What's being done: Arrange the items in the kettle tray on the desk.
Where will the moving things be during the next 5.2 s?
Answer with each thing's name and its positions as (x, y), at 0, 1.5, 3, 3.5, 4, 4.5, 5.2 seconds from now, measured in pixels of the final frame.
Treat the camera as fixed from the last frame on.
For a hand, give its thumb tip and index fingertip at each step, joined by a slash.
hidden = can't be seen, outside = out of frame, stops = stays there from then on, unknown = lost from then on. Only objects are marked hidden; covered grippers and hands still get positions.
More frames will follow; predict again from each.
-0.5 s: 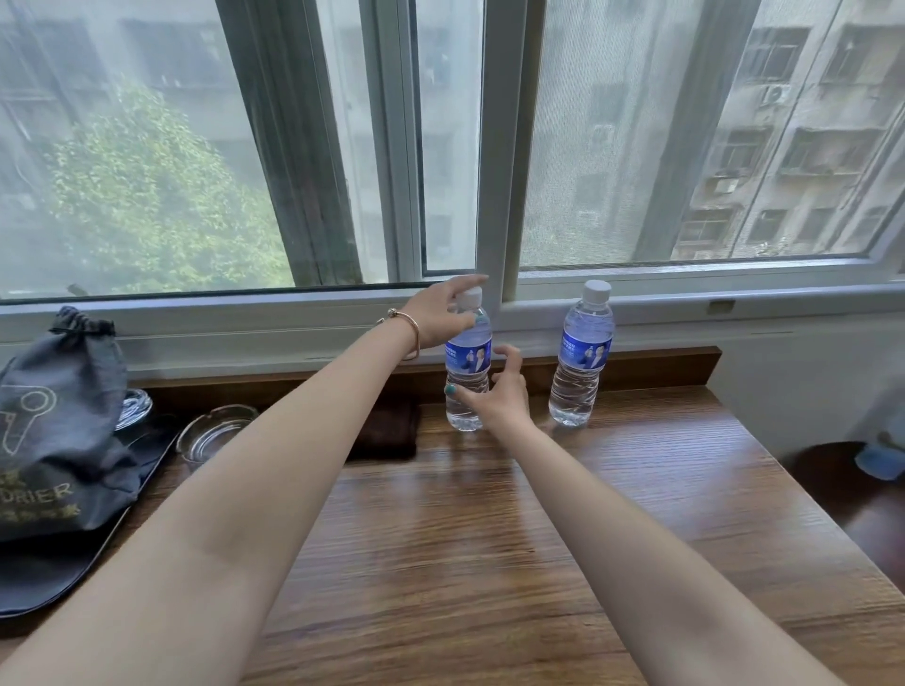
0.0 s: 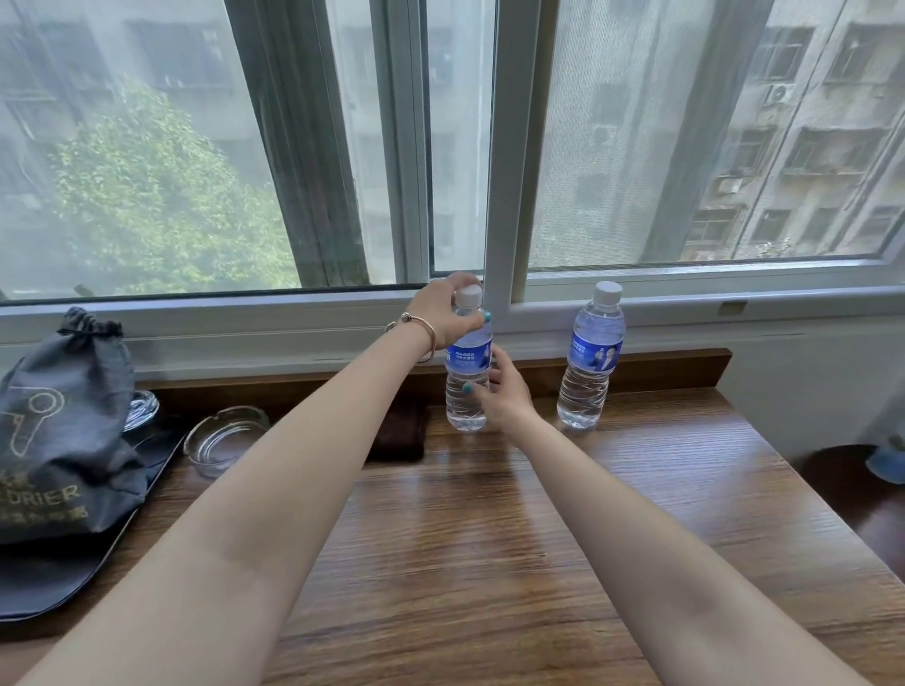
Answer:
clear water bottle with blue label: (468, 362) (462, 361) (443, 364) (450, 360) stops
clear water bottle with blue label: (593, 358) (593, 358) (593, 358) (593, 358) (593, 358) (593, 358) (570, 363)
left hand: (485, 313)/(479, 282) (477, 334)/(481, 291) (454, 342)/(454, 280) (476, 332)/(477, 270) (601, 288)/(602, 252) (633, 309)/(644, 270) (602, 315)/(606, 288)
right hand: (467, 388)/(482, 346) (453, 404)/(482, 350) (437, 415)/(458, 368) (455, 408)/(487, 355) (578, 356)/(606, 306) (590, 394)/(636, 348) (559, 395)/(584, 364)

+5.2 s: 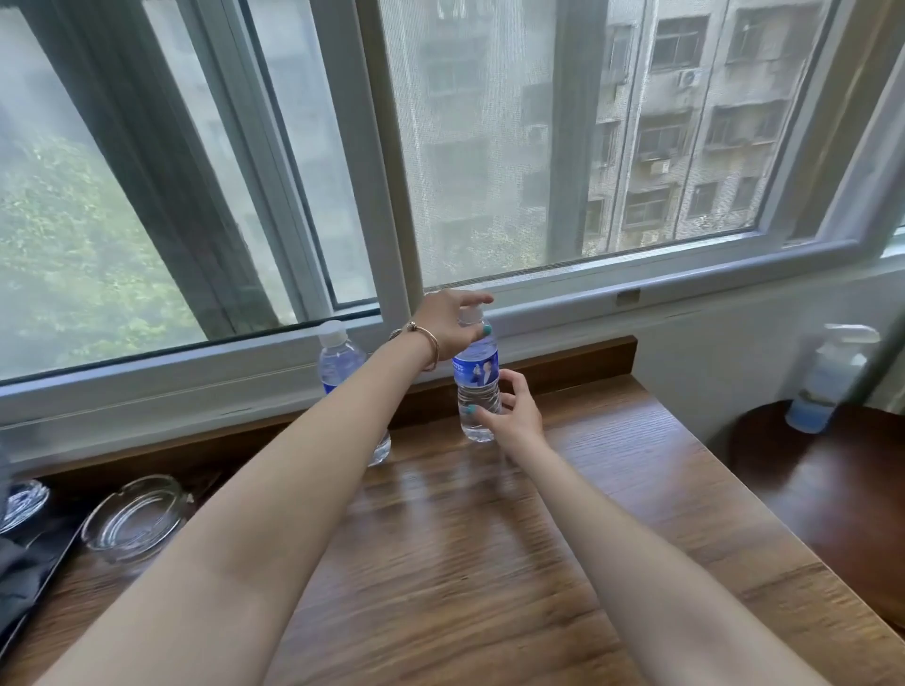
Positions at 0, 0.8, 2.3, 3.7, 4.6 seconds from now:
clear water bottle with blue label: (477, 376) (439, 380) (440, 378) (427, 380) (416, 383)
left hand: (489, 328)/(492, 300) (431, 330)/(447, 308) (447, 334)/(443, 294) (427, 334)/(430, 296) (405, 346)/(419, 298)
right hand: (470, 410)/(492, 375) (427, 422)/(456, 386) (440, 419)/(460, 373) (430, 417)/(442, 391) (413, 426)/(432, 389)

